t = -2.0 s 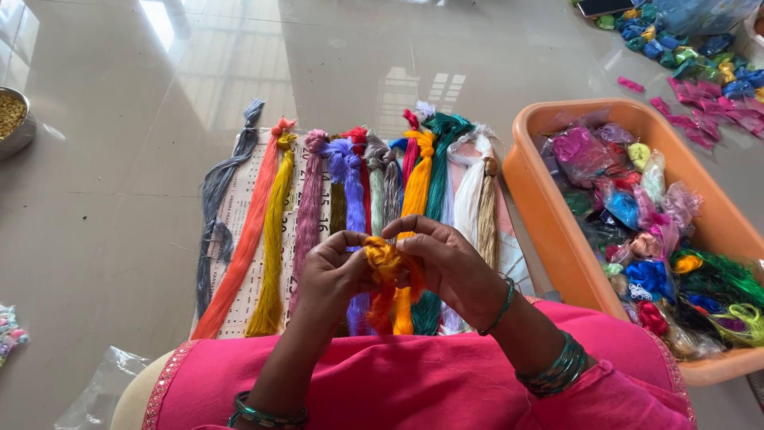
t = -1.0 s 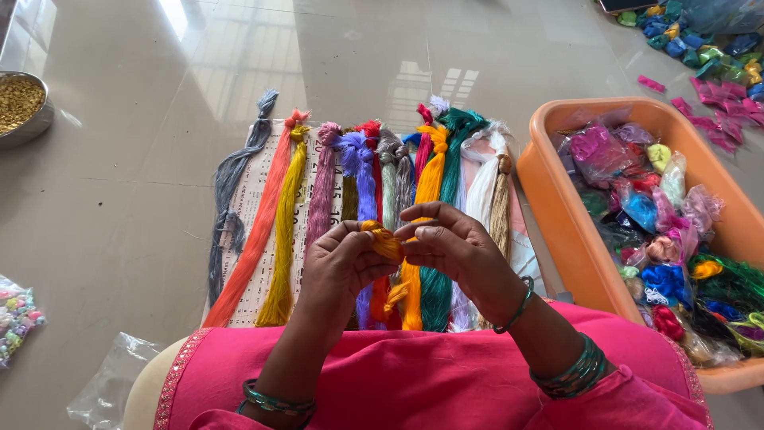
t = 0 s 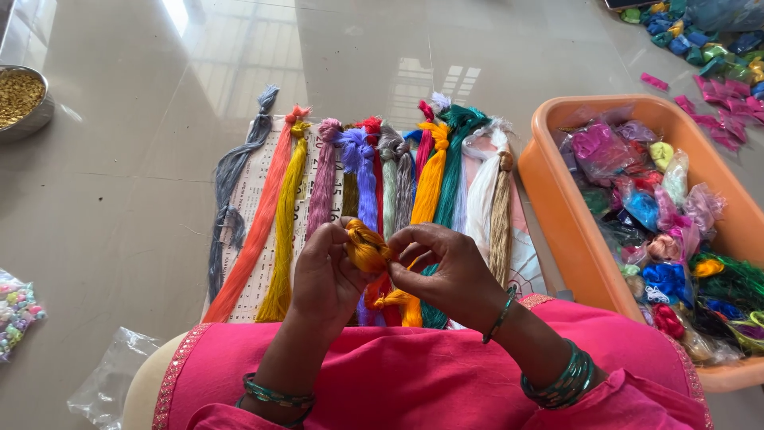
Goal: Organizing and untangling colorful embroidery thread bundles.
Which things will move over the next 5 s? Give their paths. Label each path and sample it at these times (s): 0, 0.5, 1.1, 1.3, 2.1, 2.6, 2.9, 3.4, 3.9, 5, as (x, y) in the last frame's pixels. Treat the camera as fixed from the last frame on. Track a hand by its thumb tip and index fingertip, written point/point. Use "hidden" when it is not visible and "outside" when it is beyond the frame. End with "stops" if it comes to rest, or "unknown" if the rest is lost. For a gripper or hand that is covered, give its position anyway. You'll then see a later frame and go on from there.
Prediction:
golden orange thread skein: (368, 248) (387, 243) (366, 247) (373, 247) (373, 233) (409, 211) (407, 251) (397, 245) (491, 191) (421, 244)
left hand: (341, 229)/(356, 224) (338, 233)/(355, 237) (331, 226)/(349, 228) (330, 219)/(353, 220) (256, 224)/(273, 220) (297, 235)/(305, 234) (303, 238)/(300, 224) (403, 246)/(405, 220) (348, 230)/(356, 217) (362, 236)/(396, 233)
right hand: (394, 269)/(390, 255) (431, 236)/(418, 230) (423, 269)/(411, 232) (401, 327)/(385, 259) (484, 221)/(473, 227) (512, 188)/(500, 168) (490, 207)/(479, 185) (419, 249)/(410, 230) (644, 140)/(644, 136) (475, 215)/(463, 223)

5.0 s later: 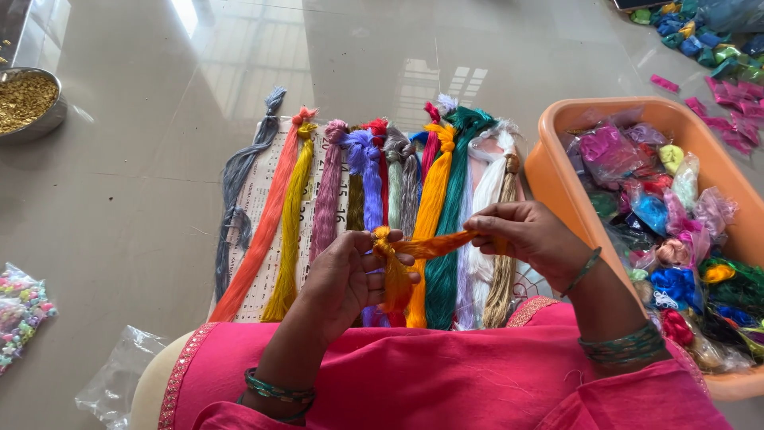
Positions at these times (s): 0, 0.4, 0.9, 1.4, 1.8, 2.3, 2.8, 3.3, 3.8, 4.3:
golden orange thread skein: (427, 247) (428, 252) (428, 260) (397, 281) (395, 278) (403, 276) (398, 276) (406, 276) (401, 285) (405, 273)
left hand: (367, 238)/(402, 235) (368, 228)/(401, 230) (364, 226)/(407, 231) (375, 241)/(399, 250) (396, 253)/(401, 251) (403, 253)/(400, 244) (400, 253)/(395, 255) (399, 248)/(400, 259) (398, 267)/(385, 273) (395, 249)/(395, 260)
right hand: (483, 218)/(470, 225) (499, 186)/(459, 219) (474, 215)/(457, 230) (402, 263)/(395, 247) (406, 258)/(406, 248) (410, 260)/(407, 251) (407, 264)/(399, 252) (417, 253)/(415, 247) (397, 286)/(396, 255) (418, 258)/(411, 252)

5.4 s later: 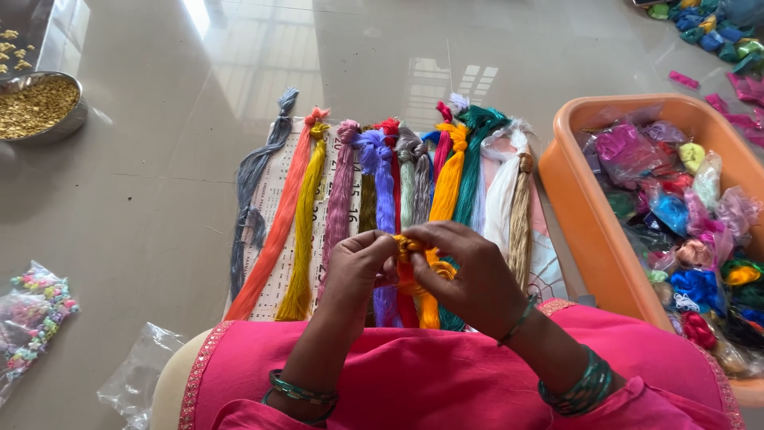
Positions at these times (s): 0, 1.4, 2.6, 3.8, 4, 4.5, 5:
golden orange thread skein: (412, 263) (395, 247) (396, 249) (417, 242) (444, 221) (562, 113) (589, 120)
left hand: (393, 240)/(395, 254) (342, 219)/(349, 219) (290, 218)/(308, 218) (402, 235)/(405, 219) (385, 240)/(391, 230) (405, 274)/(371, 229) (376, 273)/(370, 226)
right hand: (417, 261)/(409, 228) (442, 236)/(432, 236) (475, 256)/(464, 257) (486, 231)/(475, 213) (570, 179)/(559, 156) outside outside

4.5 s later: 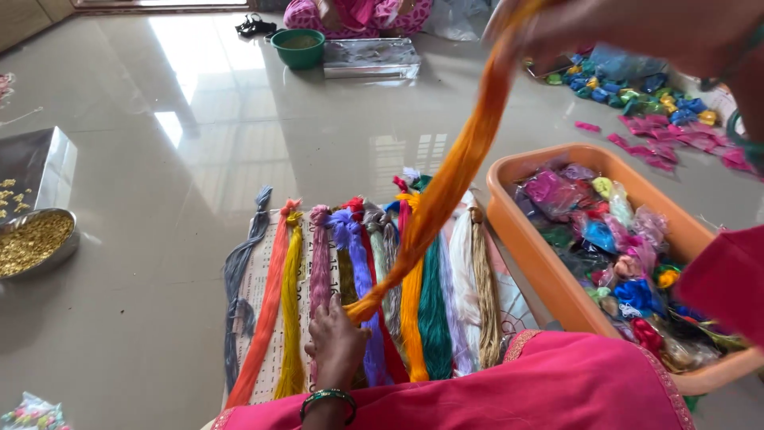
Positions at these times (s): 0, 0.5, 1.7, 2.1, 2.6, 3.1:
golden orange thread skein: (454, 179) (458, 186) (394, 226) (499, 209) (390, 325) (467, 186)
left hand: (369, 332)/(332, 296) (343, 336)/(331, 293) (326, 289)/(316, 262) (334, 294)/(331, 286) (415, 302)/(379, 251) (356, 293)/(357, 294)
right hand: (521, 81)/(496, 74) (479, 94)/(467, 89) (447, 152)/(452, 155) (553, 122)/(563, 121) (374, 305)/(377, 289) (570, 61)/(574, 63)

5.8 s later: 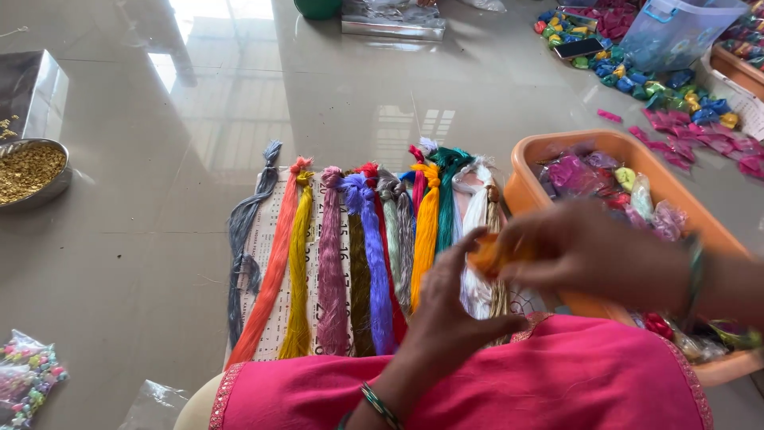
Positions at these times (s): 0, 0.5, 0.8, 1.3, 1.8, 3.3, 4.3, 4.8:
golden orange thread skein: (487, 256) (546, 183) (563, 182) (495, 310) (528, 175) (436, 225) stops
dark green thread skein: hidden hidden hidden hidden hidden (569, 217) (572, 220) (440, 214)
small clear plastic bag: hidden hidden hidden hidden hidden (569, 217) (572, 220) (437, 214)
left hand: (511, 320)/(475, 233) (434, 273)/(443, 274) (393, 267)/(398, 266) (526, 334)/(487, 243) (443, 334)/(442, 338) (414, 290)/(398, 276) (410, 282)/(400, 273) (386, 242)/(407, 242)
right hand: (518, 271)/(506, 258) (619, 130)/(612, 125) unknown

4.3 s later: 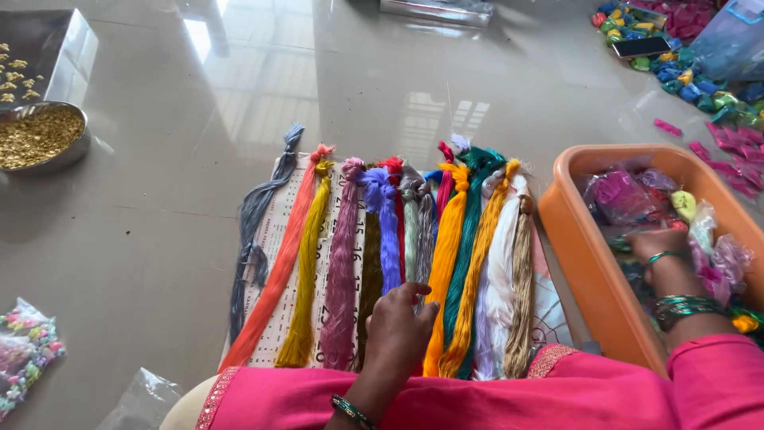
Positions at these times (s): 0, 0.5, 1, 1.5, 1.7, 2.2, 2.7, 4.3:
dark green thread skein: (621, 242) (477, 232) (442, 288) (428, 289) (436, 296) (416, 273) (412, 281) (480, 271)
small clear plastic bag: (621, 242) (473, 233) (436, 287) (424, 288) (430, 297) (409, 278) (432, 279) hidden
yellow thread packet: hidden (444, 239) (408, 279) (640, 231) (618, 277) hidden hidden hidden
left hand: (433, 303)/(422, 290) (411, 260)/(435, 260) (405, 274)/(422, 268) (392, 271)/(417, 258) (394, 269)/(424, 257) (361, 262)/(411, 245) (377, 265)/(384, 261) (50, 394)/(49, 366)
right hand: (630, 232)/(668, 219) (512, 245)/(503, 235) (472, 285)/(459, 254) (653, 250)/(647, 248) (611, 259)/(609, 256) (408, 317)/(405, 303) (471, 278)/(482, 271) (506, 254)/(495, 255)

